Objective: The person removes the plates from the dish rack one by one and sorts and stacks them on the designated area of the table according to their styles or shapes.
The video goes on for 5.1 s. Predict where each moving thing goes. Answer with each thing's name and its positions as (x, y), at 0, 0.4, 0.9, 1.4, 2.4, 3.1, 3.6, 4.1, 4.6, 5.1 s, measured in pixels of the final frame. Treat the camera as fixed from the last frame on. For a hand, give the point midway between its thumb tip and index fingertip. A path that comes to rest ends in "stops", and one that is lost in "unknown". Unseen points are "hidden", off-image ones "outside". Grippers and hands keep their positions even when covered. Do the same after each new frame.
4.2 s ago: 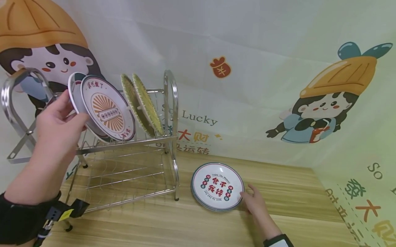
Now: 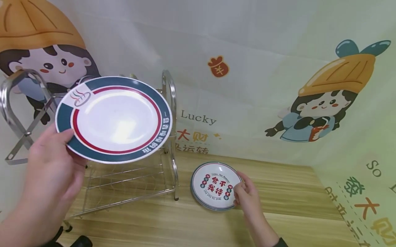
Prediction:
white plate with teal rim and red ring: hidden (141, 138) (165, 159) (181, 175) (194, 185) (207, 182) (212, 183) (215, 184) (216, 186) (218, 186)
right hand: (229, 175) (224, 173) (216, 174) (210, 171) (216, 177) (226, 177) (230, 179) (230, 182) (230, 184) (230, 186)

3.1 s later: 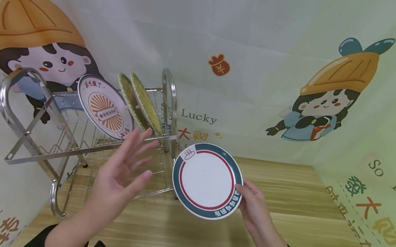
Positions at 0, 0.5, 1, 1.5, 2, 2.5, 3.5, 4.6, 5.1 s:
white plate with teal rim and red ring: (207, 181) (213, 182) (216, 184) stops
left hand: (144, 149) (111, 119) (85, 93) (86, 94) (98, 97) stops
right hand: (227, 177) (230, 178) (231, 181) (231, 183) (231, 185) (230, 185) stops

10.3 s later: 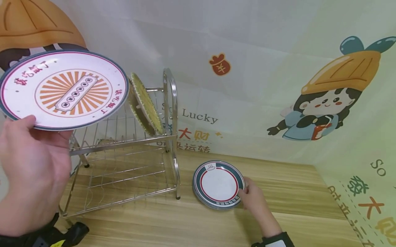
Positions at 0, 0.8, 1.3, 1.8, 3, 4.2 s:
white plate with orange sunburst: hidden hidden (150, 131) (176, 152) (191, 165) (210, 162)
right hand: (233, 178) (227, 175) (216, 170) (212, 167) (211, 171) (225, 169)

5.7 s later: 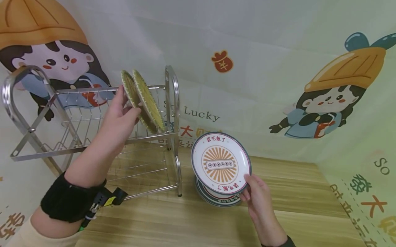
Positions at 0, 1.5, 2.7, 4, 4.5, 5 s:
white plate with orange sunburst: (221, 164) (223, 179) (223, 182) stops
right hand: (236, 172) (234, 182) (236, 181) (237, 180) (239, 173) (238, 173)

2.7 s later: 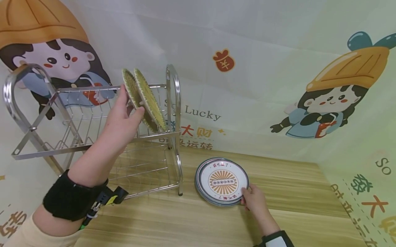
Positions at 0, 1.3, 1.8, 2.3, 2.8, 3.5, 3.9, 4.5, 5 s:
left hand: (134, 94) (133, 94) (134, 94) (134, 92) (129, 88) (130, 89) unknown
right hand: (237, 181) (237, 179) (240, 173) (239, 173) (238, 174) (237, 175) (236, 175) stops

